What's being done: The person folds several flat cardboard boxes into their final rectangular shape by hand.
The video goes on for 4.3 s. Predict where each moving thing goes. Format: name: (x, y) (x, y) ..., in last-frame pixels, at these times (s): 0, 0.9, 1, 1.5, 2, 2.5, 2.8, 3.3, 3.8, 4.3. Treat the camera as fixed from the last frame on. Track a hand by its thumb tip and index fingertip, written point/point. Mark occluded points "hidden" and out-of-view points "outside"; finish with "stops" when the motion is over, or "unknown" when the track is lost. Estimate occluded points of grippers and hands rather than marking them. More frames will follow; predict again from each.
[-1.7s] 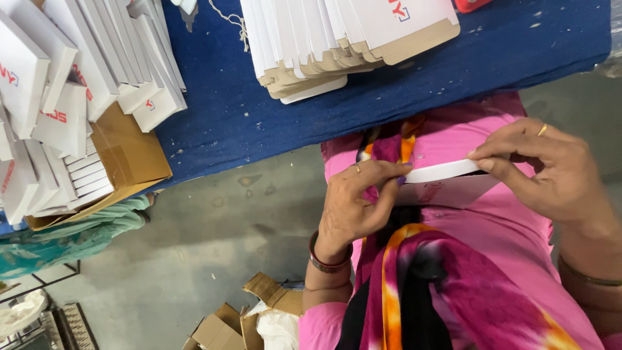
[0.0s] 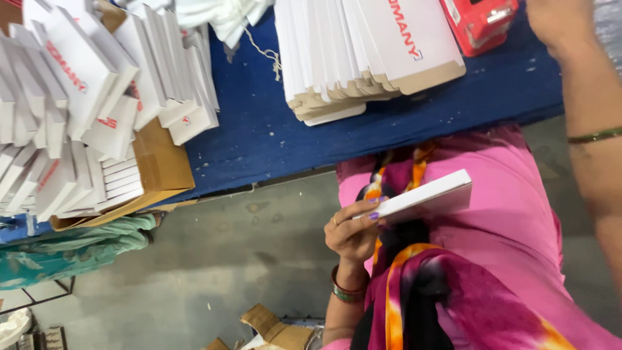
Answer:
white SOMANY cardboard box: (424, 202) (422, 205) (424, 205) (445, 188) (443, 169) (438, 173) (445, 178) (429, 192) (448, 225) (419, 190)
left hand: (384, 216)/(375, 216) (382, 211)/(374, 210) (385, 211)/(377, 209) (396, 196)/(389, 197) (429, 202)/(429, 203) (432, 212)/(437, 214) (413, 208)/(400, 213) (418, 216)/(413, 221) (427, 235)/(420, 236) (364, 192)/(341, 169)
right hand: outside/(533, 8) (520, 44)/(514, 54) (502, 54)/(498, 63) (506, 207)/(502, 199) (462, 201)/(459, 190) (458, 186)/(500, 130) (433, 178)/(490, 123) (451, 209)/(453, 194) (473, 236)/(450, 211) (462, 194)/(454, 174)

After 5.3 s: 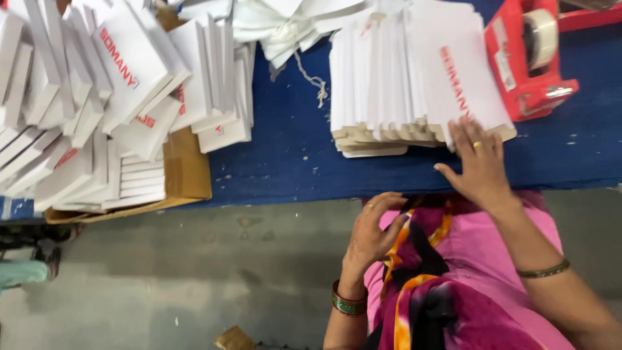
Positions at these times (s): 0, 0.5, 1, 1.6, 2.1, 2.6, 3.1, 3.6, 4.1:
white SOMANY cardboard box: (461, 78) (473, 144) (473, 214) (492, 254) (519, 257) (512, 255) (483, 250) (485, 251) (514, 256)
left hand: (403, 217)/(402, 200) (421, 237)/(409, 196) (406, 212)/(389, 179) (426, 241)/(433, 228) (443, 248)/(451, 232) (466, 263)/(481, 226) (437, 251)/(475, 227) (439, 229)/(468, 240) (493, 238)/(532, 241)
right hand: (441, 159)/(454, 122) (501, 199)/(504, 184) (538, 242)/(542, 229) (554, 216)/(582, 189) (507, 233)/(518, 207) (511, 272)/(496, 236) (487, 254)/(476, 237) (487, 256)/(484, 251) (495, 244)/(499, 242)

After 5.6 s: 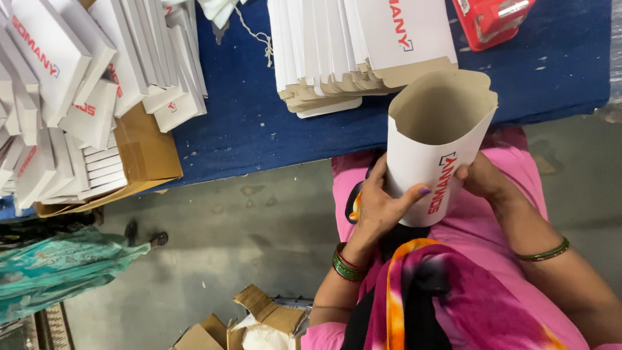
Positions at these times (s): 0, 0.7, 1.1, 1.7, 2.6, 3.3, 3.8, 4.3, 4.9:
white SOMANY cardboard box: (437, 154) (427, 158) (428, 157) (443, 144) (429, 152) (427, 162) (411, 149) (424, 124) (418, 142)
left hand: (426, 189)/(403, 147) (388, 157)/(383, 139) (388, 156)/(385, 137) (394, 178)/(392, 151) (387, 171)/(385, 148) (384, 177)/(389, 165) (373, 167)/(374, 153) (391, 190)/(386, 162) (374, 167)/(368, 144)
right hand: (464, 171)/(431, 145) (440, 177)/(430, 153) (439, 174)/(430, 153) (447, 162)/(441, 138) (432, 170)/(433, 145) (445, 151)/(449, 140) (450, 165)/(448, 155) (459, 164)/(458, 151) (460, 181)/(456, 167)

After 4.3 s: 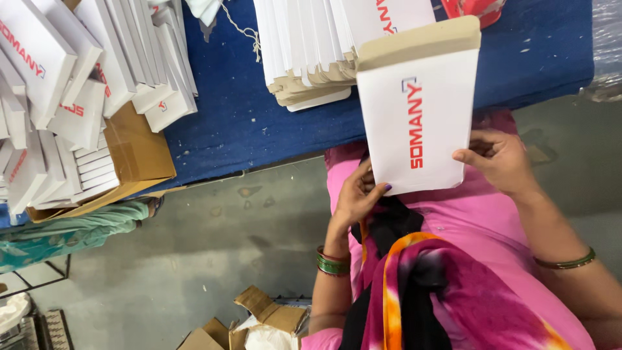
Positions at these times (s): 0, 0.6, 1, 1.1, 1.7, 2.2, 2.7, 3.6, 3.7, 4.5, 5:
white SOMANY cardboard box: (418, 115) (412, 134) (406, 144) (403, 143) (412, 155) (427, 171) (429, 177) (436, 181) (435, 182) (435, 175) (447, 197)
left hand: (387, 183)/(380, 155) (369, 160)/(362, 137) (356, 146)/(354, 129) (355, 144)/(353, 130) (364, 150)/(359, 134) (384, 176)/(379, 170) (377, 175)/(380, 161) (391, 172)/(398, 163) (393, 170)/(398, 162) (394, 179)/(413, 164) (404, 206)/(416, 192)
right hand: (454, 155)/(453, 142) (456, 173)/(452, 158) (451, 177)/(447, 163) (450, 178)/(446, 165) (462, 174)/(467, 131) (471, 163)/(484, 142) (492, 162)/(493, 150) (475, 165)/(484, 150) (472, 165)/(481, 148) (459, 164)/(456, 161) (472, 214)/(470, 189)

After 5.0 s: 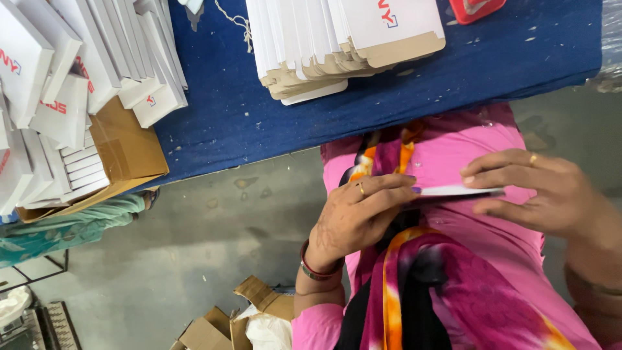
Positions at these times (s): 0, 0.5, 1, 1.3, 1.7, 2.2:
left hand: (403, 205)/(415, 192) (406, 198)/(422, 182) (394, 219)/(394, 205) (393, 208)/(395, 201) (393, 210)/(398, 206) (395, 212)/(410, 202)
right hand: (473, 211)/(471, 185) (467, 182)/(457, 178) (495, 217)/(492, 184) (498, 194)/(493, 186) (490, 204)/(486, 198) (470, 202)/(464, 200)

